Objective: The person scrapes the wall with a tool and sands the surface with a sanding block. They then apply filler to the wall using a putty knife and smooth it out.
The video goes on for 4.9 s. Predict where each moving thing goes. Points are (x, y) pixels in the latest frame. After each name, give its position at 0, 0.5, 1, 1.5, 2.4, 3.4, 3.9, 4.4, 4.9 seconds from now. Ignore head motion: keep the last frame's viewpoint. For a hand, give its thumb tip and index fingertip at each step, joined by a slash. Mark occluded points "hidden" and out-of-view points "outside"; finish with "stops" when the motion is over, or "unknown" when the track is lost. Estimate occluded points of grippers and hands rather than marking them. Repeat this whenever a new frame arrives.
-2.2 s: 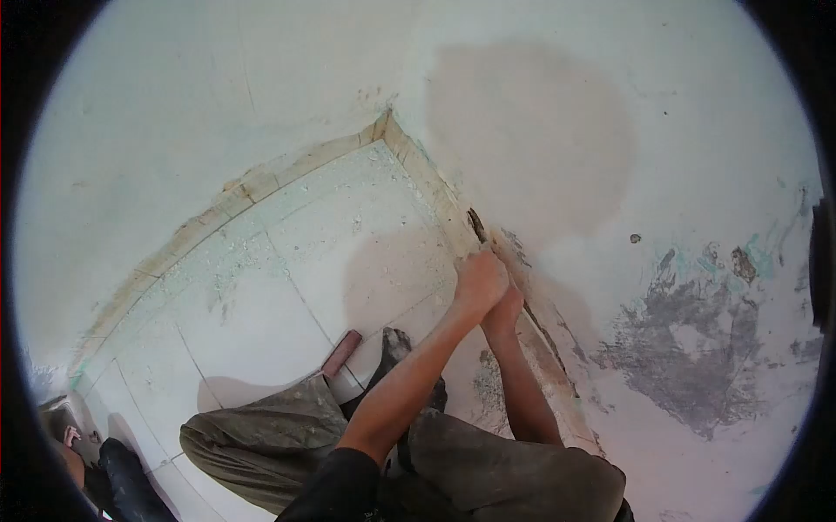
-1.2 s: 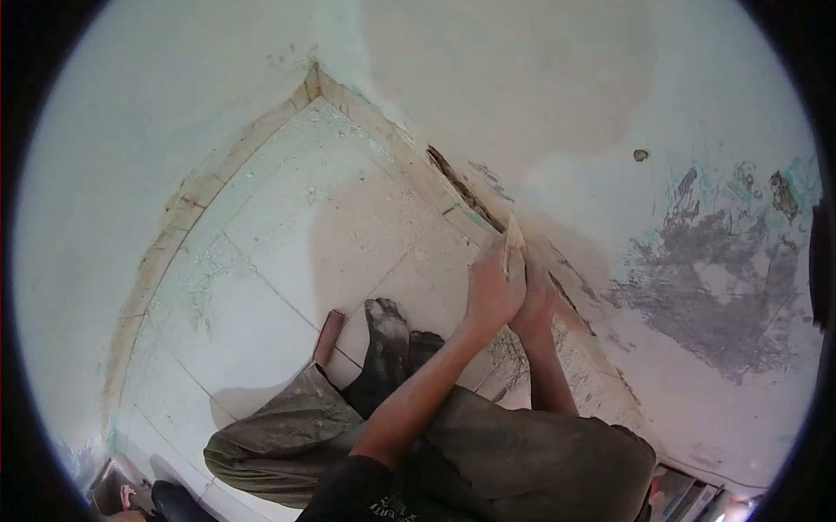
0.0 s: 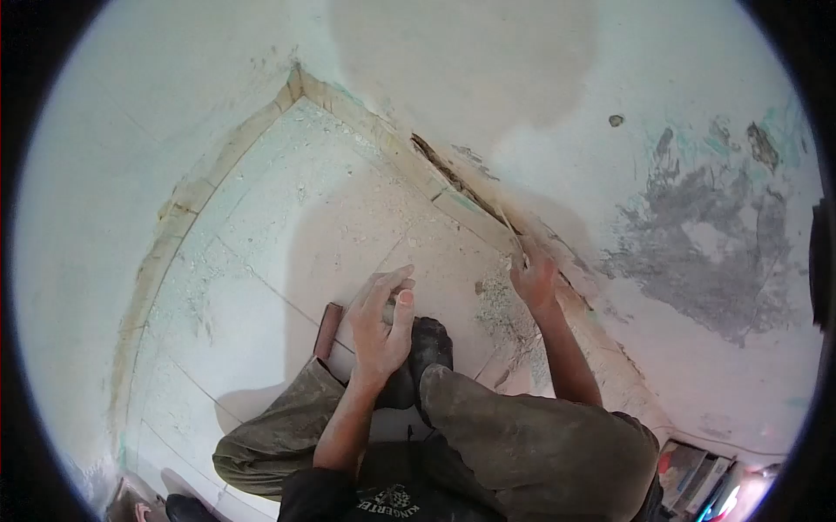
flat cream scraper blade: (512, 232) (527, 252) (496, 218) (507, 263) (517, 235) (637, 317) (550, 266) (563, 276) (531, 259)
left hand: (411, 293)/(410, 272) (366, 297)/(370, 279) (356, 301)/(358, 281) (307, 307)/(305, 287) (288, 328)/(245, 305) (367, 293)/(357, 269) (367, 291)/(358, 272) (359, 287)/(353, 271) (360, 282)/(352, 266)
right hand: (523, 255)/(523, 238) (519, 254)/(523, 239) (505, 241)/(509, 228) (510, 269)/(513, 257) (520, 251)/(523, 237) (622, 312)/(616, 301) (547, 276)/(552, 255) (556, 289)/(560, 265) (538, 277)/(546, 254)

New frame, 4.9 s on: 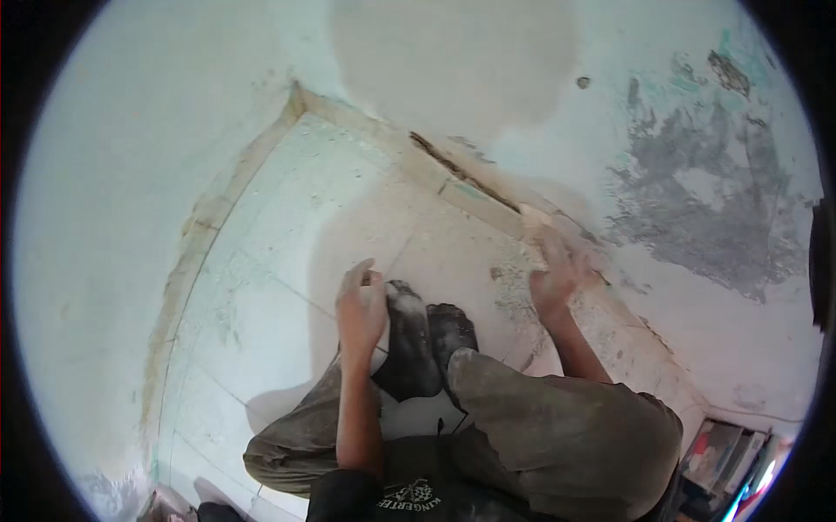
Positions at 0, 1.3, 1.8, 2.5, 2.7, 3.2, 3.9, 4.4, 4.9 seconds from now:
flat cream scraper blade: (536, 235) (552, 260) (560, 251) (552, 245) (554, 248) (545, 239) (550, 229) (551, 211) (530, 229)
left hand: (373, 272)/(365, 259) (386, 278)/(381, 266) (380, 264)/(379, 254) (367, 267)/(373, 257) (379, 269)/(384, 259) (418, 272)/(425, 267) (393, 277)/(402, 268) (376, 285)/(381, 273) (375, 274)/(310, 244)
right hand: (546, 252)/(550, 228) (540, 278)/(548, 252) (550, 261)/(554, 243) (543, 256)/(548, 240) (546, 262)/(550, 243) (539, 259)/(543, 248) (552, 247)/(553, 233) (554, 229)/(559, 226) (522, 250)/(531, 228)

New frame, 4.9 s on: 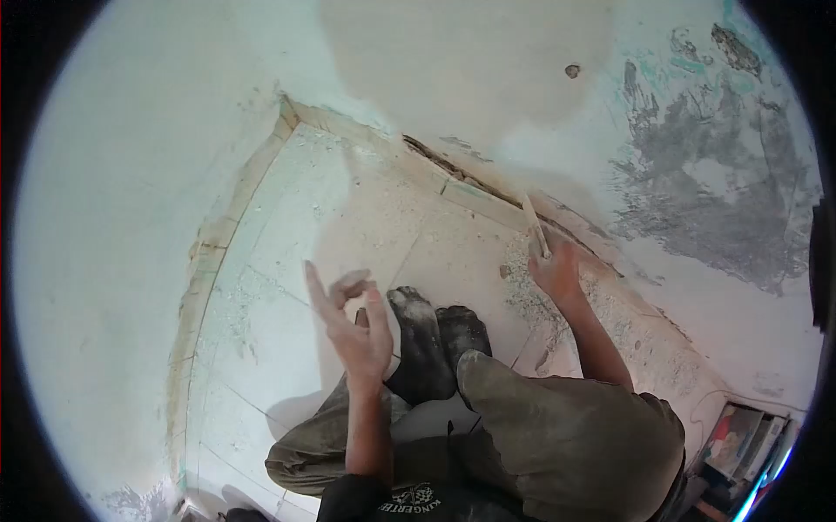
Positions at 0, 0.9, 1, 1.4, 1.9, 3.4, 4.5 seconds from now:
reddish-brown sandpaper roll: (362, 318) (362, 318) (362, 318) (367, 320) (355, 316) (310, 346) (313, 344)
left hand: (371, 291)/(305, 266) (327, 264)/(293, 244) (358, 311)/(331, 297) (376, 322)/(358, 323) (363, 318)/(347, 315) (318, 339)/(304, 331) (320, 337)/(304, 327)

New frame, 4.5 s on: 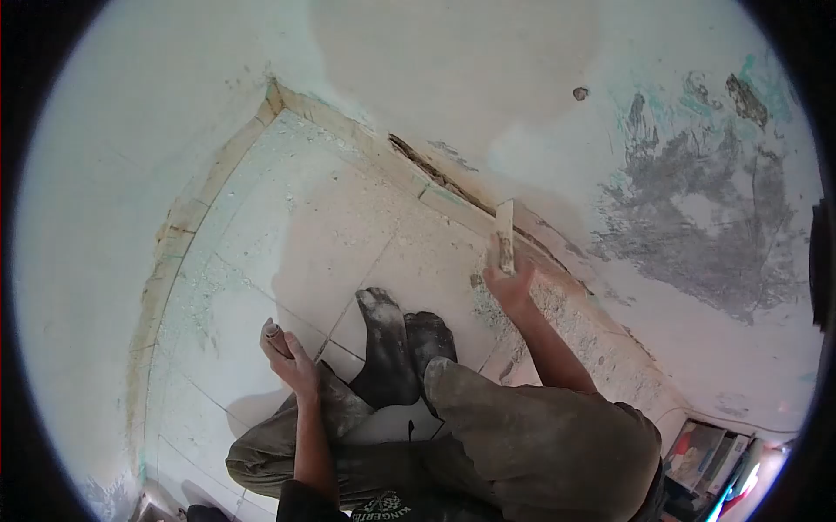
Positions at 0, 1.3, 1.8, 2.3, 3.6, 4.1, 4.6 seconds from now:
reddish-brown sandpaper roll: (278, 342) (240, 358) (257, 371) (172, 431) (272, 359) (173, 441) (168, 411)
left hand: (286, 335)/(269, 323) (242, 362)/(189, 356) (258, 364)/(187, 370) (175, 405)/(147, 441) (292, 354)/(237, 349) (175, 414)/(147, 446) (170, 401)/(139, 423)
right hand: (492, 255)/(502, 235) (491, 252)/(500, 229) (498, 254)/(503, 239) (494, 249)/(500, 237) (496, 250)/(494, 253) stops

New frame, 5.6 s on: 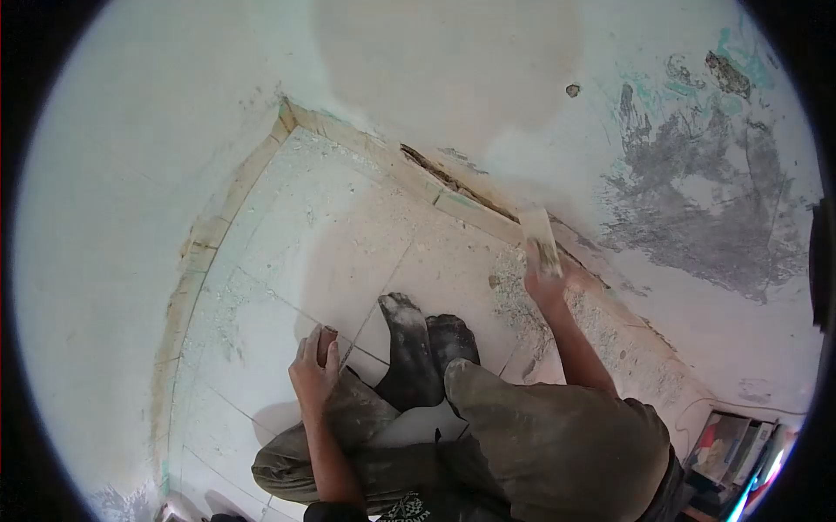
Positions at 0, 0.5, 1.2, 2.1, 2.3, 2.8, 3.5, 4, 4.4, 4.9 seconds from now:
flat cream scraper blade: (541, 241) (523, 245) (522, 236) (486, 195) (515, 220) (491, 259) (512, 229) (514, 227) (512, 230) (506, 230)
reddish-brown sandpaper roll: (325, 346) (325, 338) (321, 339) (322, 339) (312, 339) (321, 337) (315, 334) (202, 317) (268, 290) (176, 317)
left hand: (331, 346)/(317, 327) (332, 338)/(318, 321) (325, 336)/(313, 323) (328, 337)/(315, 323) (319, 337)/(307, 323) (329, 335)/(318, 321) (315, 332)/(281, 317) (198, 311)/(152, 334) (268, 290)/(205, 297) (166, 332)/(126, 366)
right hand: (522, 246)/(526, 234) (512, 259)/(512, 242) (501, 260)/(508, 245) (467, 221)/(474, 203) (483, 227)/(491, 213) (481, 279)/(481, 256) (496, 242)/(498, 236) (504, 247)/(502, 230) stops

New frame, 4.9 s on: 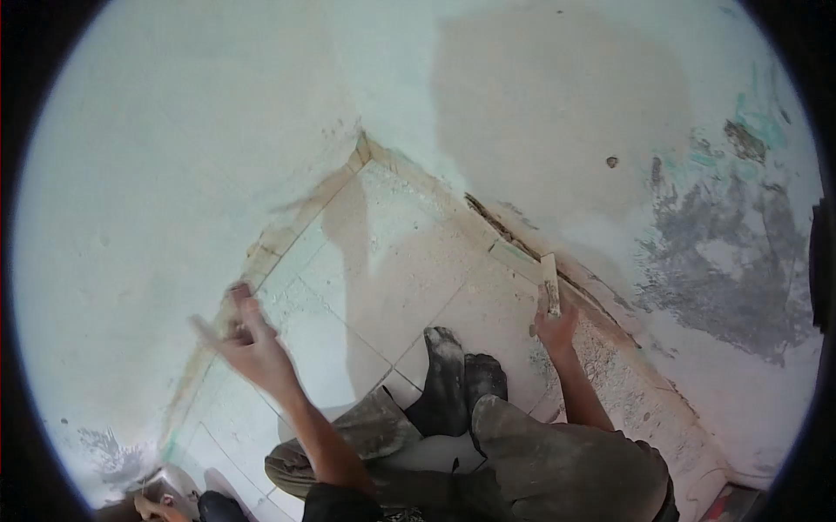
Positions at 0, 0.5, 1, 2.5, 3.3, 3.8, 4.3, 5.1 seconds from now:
flat cream scraper blade: (550, 283) (547, 287) (555, 288) (539, 270) (568, 297) (564, 302) (561, 301) (570, 367)
reddish-brown sandpaper roll: (244, 305) (357, 322) (207, 327) (346, 344) (177, 356) (346, 309) (228, 350) (336, 325)
left hand: (233, 315)/(183, 333) (347, 321)/(284, 305) (209, 329)/(148, 342) (349, 341)/(325, 329) (183, 354)/(163, 346) (345, 309)/(315, 290) (231, 342)/(222, 339) (337, 326)/(304, 317)
right hand: (541, 296)/(548, 283) (541, 294)/(543, 296) (542, 297)/(541, 300) (525, 281)/(528, 270) (552, 309)/(557, 292) (542, 320)/(549, 299) (540, 318)/(545, 301) (546, 337)/(539, 323)

